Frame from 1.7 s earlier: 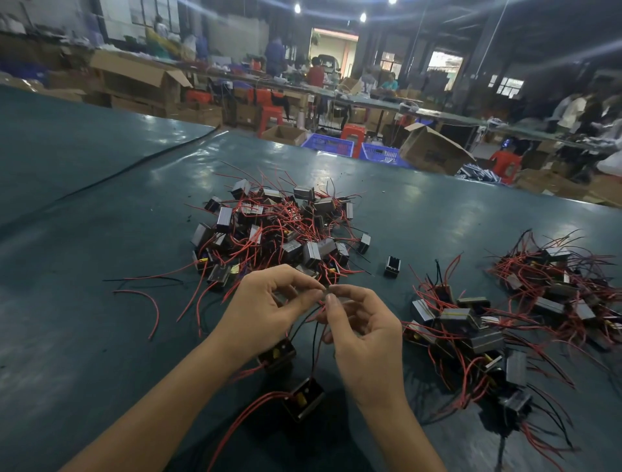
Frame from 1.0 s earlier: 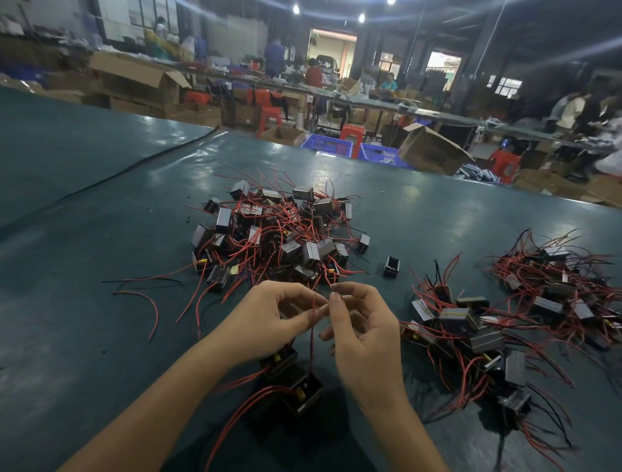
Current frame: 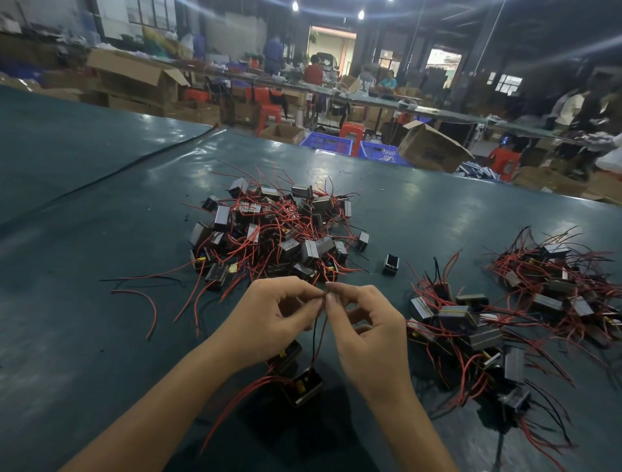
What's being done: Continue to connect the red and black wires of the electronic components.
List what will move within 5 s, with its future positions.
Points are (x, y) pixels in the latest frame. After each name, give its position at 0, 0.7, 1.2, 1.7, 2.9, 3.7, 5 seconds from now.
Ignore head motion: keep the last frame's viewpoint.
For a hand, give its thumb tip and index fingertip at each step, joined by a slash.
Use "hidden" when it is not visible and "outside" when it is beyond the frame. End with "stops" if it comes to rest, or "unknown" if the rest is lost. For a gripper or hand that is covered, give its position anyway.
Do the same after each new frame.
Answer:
black component with red and black wires: (285, 357) (280, 354) (275, 369) hidden hidden hidden hidden
left hand: (319, 300)/(332, 300) (324, 301)/(330, 298) (335, 314)/(333, 306) (327, 304)/(329, 298) (323, 310)/(326, 306) (311, 325)/(319, 314) (327, 320)/(329, 311)
right hand: (327, 297)/(323, 284) (332, 291)/(324, 290) (330, 298)/(328, 299) (331, 290)/(324, 304) (329, 298)/(329, 321) (329, 306)/(335, 333) (328, 304)/(335, 328)

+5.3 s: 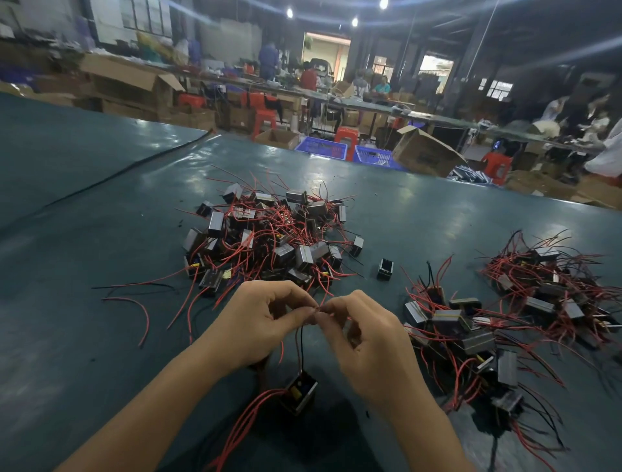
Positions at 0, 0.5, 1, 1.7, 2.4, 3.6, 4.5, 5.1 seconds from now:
black component with red and black wires: (299, 392) (300, 402) (294, 401) (290, 390) (290, 390) (277, 392) (272, 389) (271, 388)
left hand: (311, 311)/(319, 310) (317, 317)/(323, 316) (317, 324)/(320, 321) (321, 315)/(319, 312) (313, 314)/(314, 311) (323, 319)/(320, 315) (323, 325)/(320, 326) (318, 318)/(322, 314)
right hand: (317, 314)/(322, 312) (318, 316)/(317, 310) (319, 312)/(323, 327) (322, 306)/(319, 318) (315, 319)/(318, 320) (324, 304)/(325, 315) (324, 320)/(329, 343) (321, 309)/(326, 315)

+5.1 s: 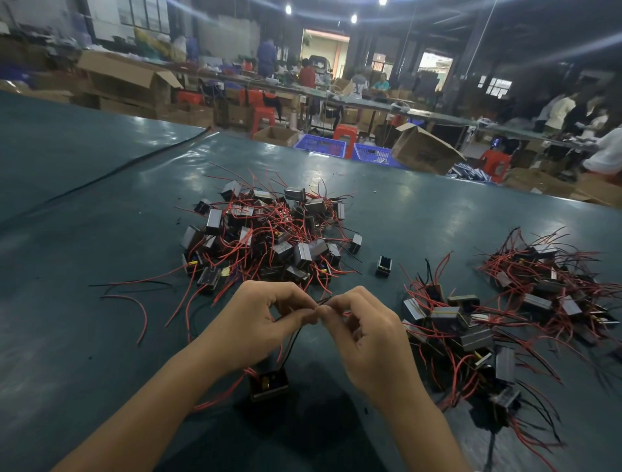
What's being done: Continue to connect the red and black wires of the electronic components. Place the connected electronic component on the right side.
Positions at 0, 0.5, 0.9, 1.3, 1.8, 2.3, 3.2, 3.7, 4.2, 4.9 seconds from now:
black component with red and black wires: (269, 385) (268, 384) (271, 379) (270, 379) (272, 374) (373, 293) (435, 303) stops
black and silver component with wires: (303, 253) (303, 253) (303, 253) (303, 253) (303, 253) (303, 253) (299, 250) (283, 270) (280, 294) (264, 290)
left hand: (316, 315)/(320, 311) (320, 322)/(316, 320) (309, 308)/(316, 305) (318, 314)/(311, 311) (314, 307)/(314, 303) (275, 270)/(275, 280) (272, 290)/(276, 290) (272, 259)/(290, 277) (292, 282)/(301, 273) (265, 287)/(281, 271)
right hand: (320, 306)/(324, 312) (322, 304)/(322, 332) (323, 306)/(323, 299) (318, 309)/(319, 315) (316, 301)/(312, 314) (426, 266)/(420, 265) (291, 267)/(294, 249) (283, 302)/(283, 290) (284, 310)/(289, 290) (292, 282)/(292, 264)

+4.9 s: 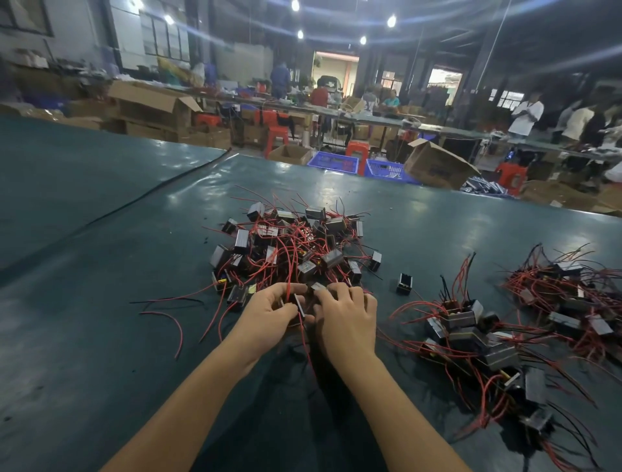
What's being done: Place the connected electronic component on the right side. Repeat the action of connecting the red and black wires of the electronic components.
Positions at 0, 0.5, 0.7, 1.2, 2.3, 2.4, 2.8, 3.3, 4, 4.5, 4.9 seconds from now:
black and silver component with wires: (294, 308) (296, 303) (302, 331) (298, 367) (311, 351) (306, 336) (313, 358) (306, 359) (321, 362) hidden hidden
black and silver component with wires: (319, 291) (372, 289) (383, 316) (357, 354) (353, 365) (355, 364) (380, 361) (376, 370) (353, 383) stops
left hand: (293, 305)/(308, 290) (293, 297)/(304, 287) (306, 296)/(311, 314) (314, 306)/(318, 325) (295, 305)/(284, 279) (284, 300)/(276, 273) (329, 370)/(338, 363) (320, 318)/(325, 309) (315, 329)/(333, 320) (343, 318)/(351, 308) (350, 342)/(358, 301)
right hand: (317, 300)/(317, 282) (375, 290)/(383, 275) (390, 312)/(394, 285) (351, 317)/(351, 333) (361, 317)/(355, 316) (365, 315)/(361, 313) (394, 303)/(387, 306) (380, 307)/(375, 308) (361, 316)/(361, 305) (361, 323)/(356, 309) (366, 321)/(359, 313)

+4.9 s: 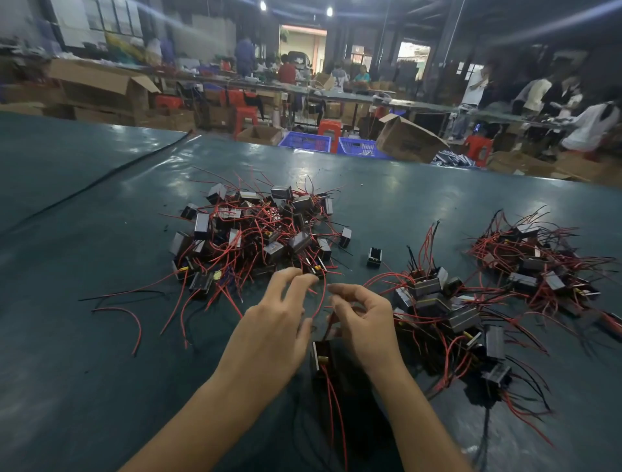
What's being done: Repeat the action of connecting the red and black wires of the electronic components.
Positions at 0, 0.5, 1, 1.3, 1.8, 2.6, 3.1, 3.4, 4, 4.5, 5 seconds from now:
black and silver component with wires: (322, 358) (323, 354) (314, 365) (304, 365) (302, 360) (300, 352) (304, 355) (306, 357) (305, 348) (295, 361) (294, 368)
left hand: (316, 317)/(322, 276) (325, 351)/(297, 254) (309, 297)/(310, 297) (304, 289)/(305, 286) (296, 278)/(303, 277) (311, 297)/(316, 296) (308, 298)/(313, 296) (309, 302)/(317, 303) (300, 290)/(302, 294) (303, 287)/(306, 291) (312, 308)/(319, 310)
right hand: (333, 295)/(325, 288) (331, 294)/(329, 284) (323, 293)/(318, 298) (312, 295)/(309, 300) (316, 289)/(316, 292) (311, 294)/(309, 289) (314, 296)/(316, 294) (314, 294)/(313, 291) (315, 295)/(316, 302) (320, 289)/(318, 292) (313, 298)/(311, 295)

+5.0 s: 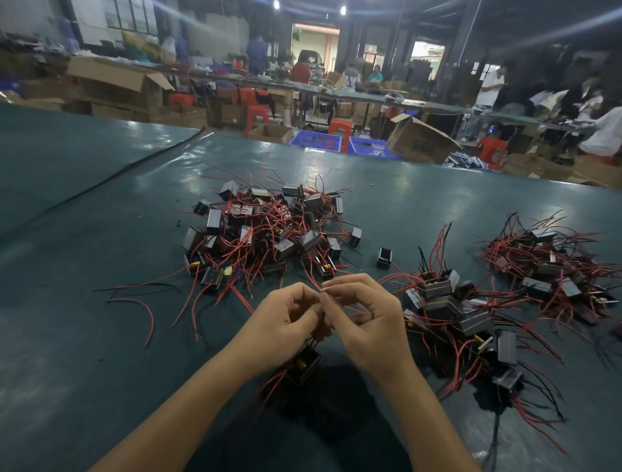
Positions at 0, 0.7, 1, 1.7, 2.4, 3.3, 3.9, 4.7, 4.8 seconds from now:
black and silver component with wires: (303, 365) (293, 362) (291, 364) (283, 360) (278, 364) (277, 358) (276, 360) (292, 342) (295, 343)
left hand: (322, 306)/(329, 308) (328, 317)/(331, 319) (327, 314)/(330, 317) (317, 305)/(318, 308) (312, 304)/(312, 314) (313, 302)/(317, 304) (314, 312)/(317, 312) (298, 292)/(294, 285) (292, 289)/(289, 281)
right hand: (323, 296)/(322, 293) (326, 303)/(334, 318) (325, 299)/(330, 299) (320, 305)/(320, 310) (322, 298)/(320, 286) (320, 294)/(319, 307) (313, 302)/(319, 313) (322, 294)/(313, 293) (316, 298)/(312, 292)

